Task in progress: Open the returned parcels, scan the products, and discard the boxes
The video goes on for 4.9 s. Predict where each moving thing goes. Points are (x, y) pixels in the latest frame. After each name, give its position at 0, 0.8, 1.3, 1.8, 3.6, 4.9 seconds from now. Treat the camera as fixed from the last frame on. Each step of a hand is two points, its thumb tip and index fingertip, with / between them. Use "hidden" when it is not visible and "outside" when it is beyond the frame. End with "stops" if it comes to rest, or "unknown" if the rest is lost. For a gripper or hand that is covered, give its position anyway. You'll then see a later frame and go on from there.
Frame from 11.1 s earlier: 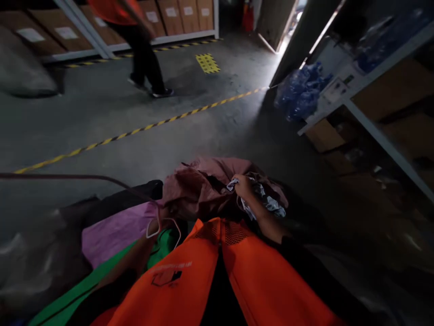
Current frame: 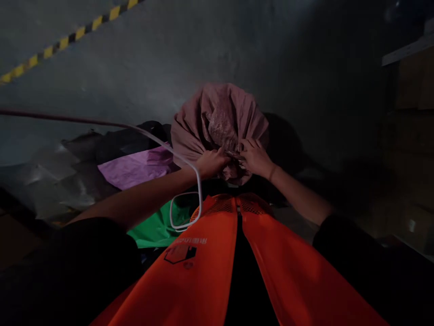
pink woven sack: (220, 129) (214, 119) (213, 117) (212, 121) (213, 130) (192, 124)
left hand: (220, 162)/(227, 160) (218, 152)/(223, 151) (215, 150)/(220, 151) (217, 147)/(221, 148) (218, 178)/(223, 170) (231, 159)/(237, 162)
right hand: (241, 160)/(239, 159) (221, 143)/(214, 140) (227, 142)/(225, 139) unknown

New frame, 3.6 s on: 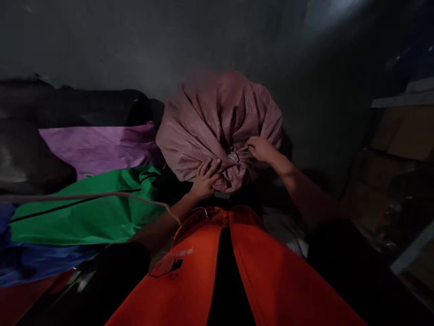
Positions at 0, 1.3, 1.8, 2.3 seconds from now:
pink woven sack: (220, 129) (200, 117) (190, 112) (180, 107)
left hand: (213, 183)/(220, 176) (240, 171)/(243, 174) unknown
right hand: (248, 146)/(242, 147) (248, 99)/(246, 114) unknown

